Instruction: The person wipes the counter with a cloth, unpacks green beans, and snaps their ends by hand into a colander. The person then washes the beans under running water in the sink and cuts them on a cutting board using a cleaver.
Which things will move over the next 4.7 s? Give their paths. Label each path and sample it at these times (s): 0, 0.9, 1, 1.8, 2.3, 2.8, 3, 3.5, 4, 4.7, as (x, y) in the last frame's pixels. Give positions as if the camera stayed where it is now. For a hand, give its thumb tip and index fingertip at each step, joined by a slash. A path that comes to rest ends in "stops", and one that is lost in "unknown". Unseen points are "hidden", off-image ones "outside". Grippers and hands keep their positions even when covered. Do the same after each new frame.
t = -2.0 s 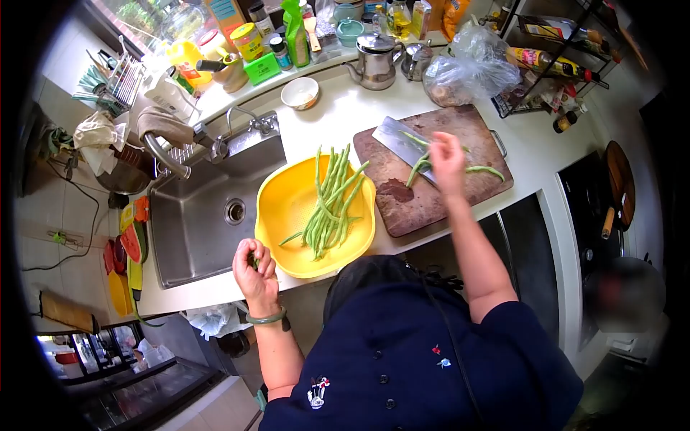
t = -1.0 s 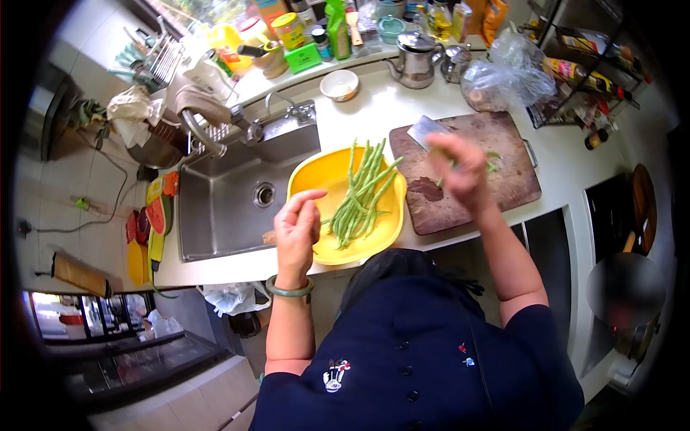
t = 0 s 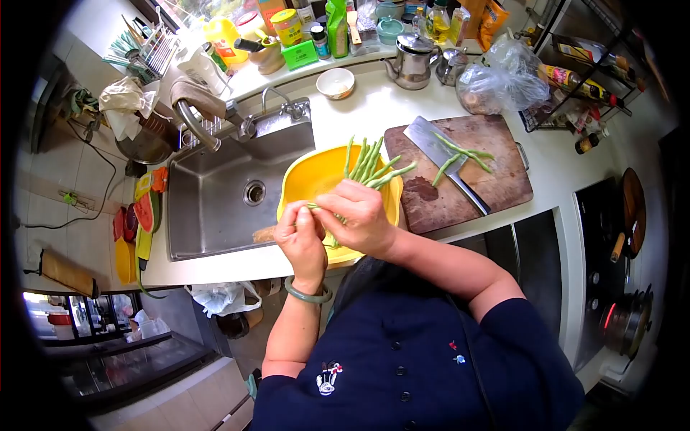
small handful of green beans: (458, 157) (452, 156) (459, 155) (462, 140) (380, 159) (353, 162) (352, 164) (322, 198) (317, 201) (297, 212)
green bean end trimmings: hidden (280, 238) (283, 238) (310, 233) hidden hidden hidden hidden hidden hidden
left hand: (309, 207)/(317, 210) (273, 219)/(280, 225) (277, 218)/(285, 224) (307, 211)/(317, 216) (337, 219)/(344, 223) (350, 231)/(348, 230) (349, 233)/(347, 234) (286, 185)/(287, 163) (282, 193)/(279, 191) (269, 196)/(270, 195)
right hand: (322, 210)/(322, 204) (464, 142)/(463, 138) (472, 152)/(471, 143) (462, 147)/(457, 147) (381, 172)/(380, 171) (355, 181)/(356, 182) (354, 183)/(356, 185) (354, 199)/(353, 192) (350, 199)/(349, 195) (334, 208)/(333, 202)

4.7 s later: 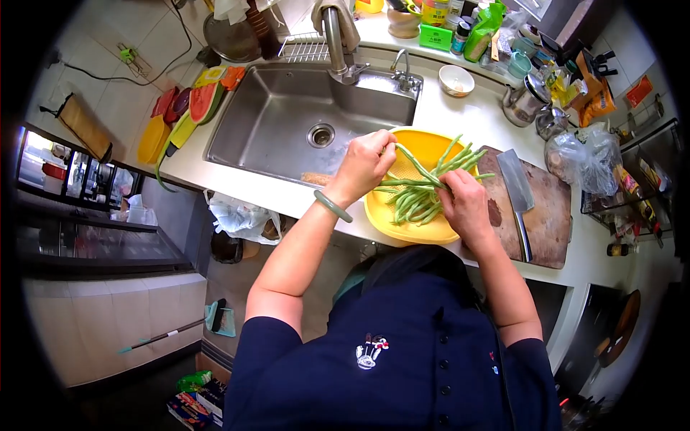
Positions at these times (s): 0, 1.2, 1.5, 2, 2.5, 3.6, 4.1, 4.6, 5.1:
large bunch of green beans: (427, 190) (427, 190) (427, 190) (436, 187) (440, 187) (440, 185) (427, 159) (390, 138) (313, 124)
yellow plastic colander: (418, 186) (418, 186) (418, 186) (418, 186) (418, 186) (418, 186) (418, 186) (418, 186) (376, 175)
left hand: (392, 146)/(392, 145) (215, 208)/(225, 206) (228, 208)/(230, 208) (204, 198)/(209, 209) (211, 204)/(222, 203) (439, 205)/(435, 183) (443, 175)/(441, 157) (408, 143)/(409, 138) (335, 124)/(337, 120)
right hand: (443, 189)/(446, 184) (435, 189)/(438, 182) (435, 190)/(439, 183) (427, 198)/(433, 191) (437, 198)/(439, 201) (463, 178)/(444, 173) (486, 162)/(439, 154) (477, 220)/(490, 208) (420, 205)/(420, 198)

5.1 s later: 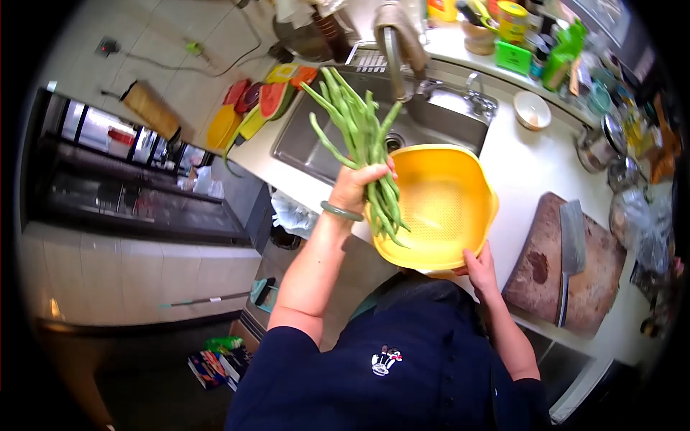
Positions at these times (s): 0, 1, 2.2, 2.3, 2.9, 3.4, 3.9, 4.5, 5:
large bunch of green beans: (367, 156) (238, 128) (413, 161) (416, 163) (420, 170) (408, 160) (410, 162) (407, 159) (410, 155)
yellow plastic colander: (431, 207) (264, 163) stops
left hand: (384, 166)/(388, 160) (245, 126)/(251, 124) (425, 159)/(411, 157) (428, 167)/(415, 156) (416, 155)/(419, 156) (409, 143)/(417, 148) (417, 153)/(423, 152) (411, 154)/(416, 150) (420, 148)/(422, 149)
right hand: (466, 249)/(470, 240) (311, 166)/(318, 164) (415, 151)/(409, 154) (417, 152)/(408, 156) (421, 161)/(424, 159) (408, 160)/(419, 149) (420, 158)/(421, 148) (419, 130)/(424, 129) (405, 157)/(418, 155)

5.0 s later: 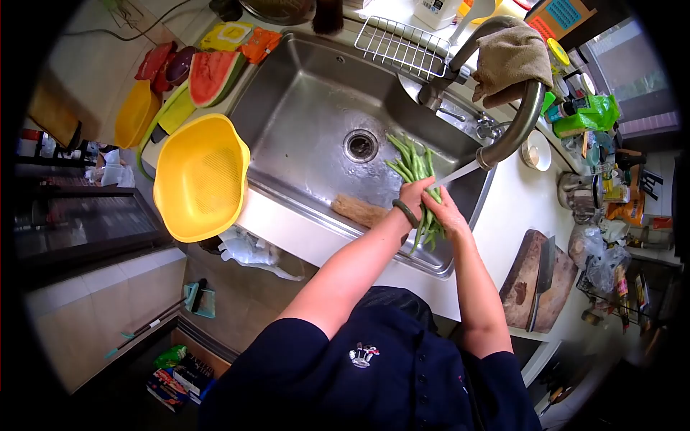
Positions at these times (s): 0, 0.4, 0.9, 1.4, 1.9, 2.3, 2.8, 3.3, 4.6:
large bunch of green beans: (422, 189) (421, 178) (418, 173) (413, 196) (395, 170) (422, 200) (416, 195) (386, 175) (368, 164)
left hand: (430, 178)/(430, 178) (428, 162)/(431, 165) (433, 171)/(430, 170) (423, 190)/(423, 190) (403, 159)/(404, 160) (429, 187)/(428, 186) (418, 179)/(423, 182) (397, 166)/(395, 166) (359, 186)/(368, 167)
right hand: (421, 195)/(425, 185) (418, 202)/(426, 183) (418, 213)/(432, 190) (419, 229)/(432, 201) (448, 193)/(451, 182) (453, 202)/(451, 197) (459, 179)/(455, 177) (468, 114)/(465, 113) (463, 238)/(469, 232)

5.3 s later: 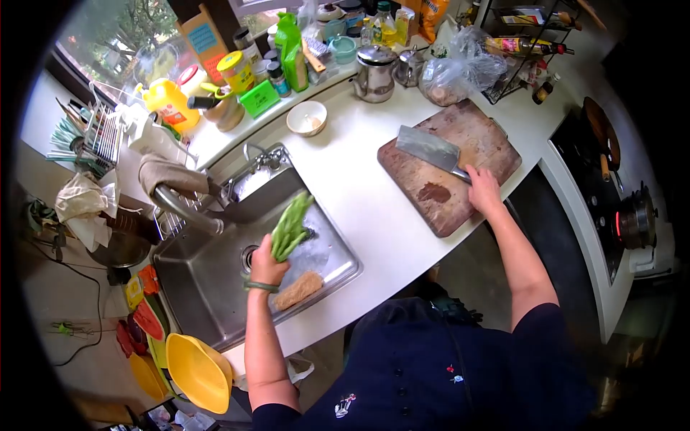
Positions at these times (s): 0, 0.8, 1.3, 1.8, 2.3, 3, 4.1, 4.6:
large bunch of green beans: (287, 231) (455, 153) (456, 156) (451, 158) (450, 159) (451, 161) (452, 158) (446, 161)
steel cleaver: (432, 151) (486, 123) (500, 117) (493, 135) (489, 143) (485, 143) (483, 147) (477, 145)
left hand: (287, 258)/(279, 240) (456, 155)/(457, 147) (473, 175)/(461, 128) (469, 155)/(469, 134) (472, 156)/(471, 136) (471, 154)/(470, 136) (477, 152)/(462, 130) (468, 150)/(462, 135)
right hand: (473, 187)/(470, 169) (521, 152)/(517, 133) (528, 139)/(523, 142) (517, 149)/(520, 155) (512, 154)/(512, 157) (509, 153)/(507, 156) (509, 159)/(508, 161) (502, 155)/(500, 155)

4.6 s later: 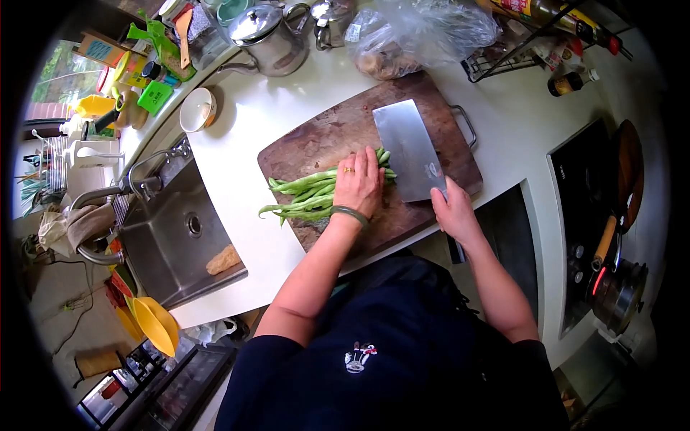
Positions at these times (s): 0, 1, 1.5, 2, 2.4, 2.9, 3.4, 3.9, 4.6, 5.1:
steel cleaver: (410, 154) (395, 150) (437, 144) (418, 166) (411, 169) (407, 174) (401, 171) (381, 160) (385, 151) (406, 163)
left hand: (380, 169)/(371, 146) (383, 190)/(373, 166) (377, 179)/(354, 144) (371, 185)/(369, 162) (368, 186)/(371, 164) (363, 175)/(358, 151) (364, 174)/(358, 151) (365, 175)/(358, 156) (367, 191)/(363, 171) (356, 178)/(340, 147)
right hand: (436, 187)/(436, 184) (418, 182)/(426, 180) (456, 189)/(456, 187) (436, 208)/(436, 207) (430, 215)/(433, 212) (428, 214)/(428, 208) (422, 210)/(419, 205) (402, 195)/(400, 190) (405, 187)/(412, 181) (426, 208)/(431, 202)

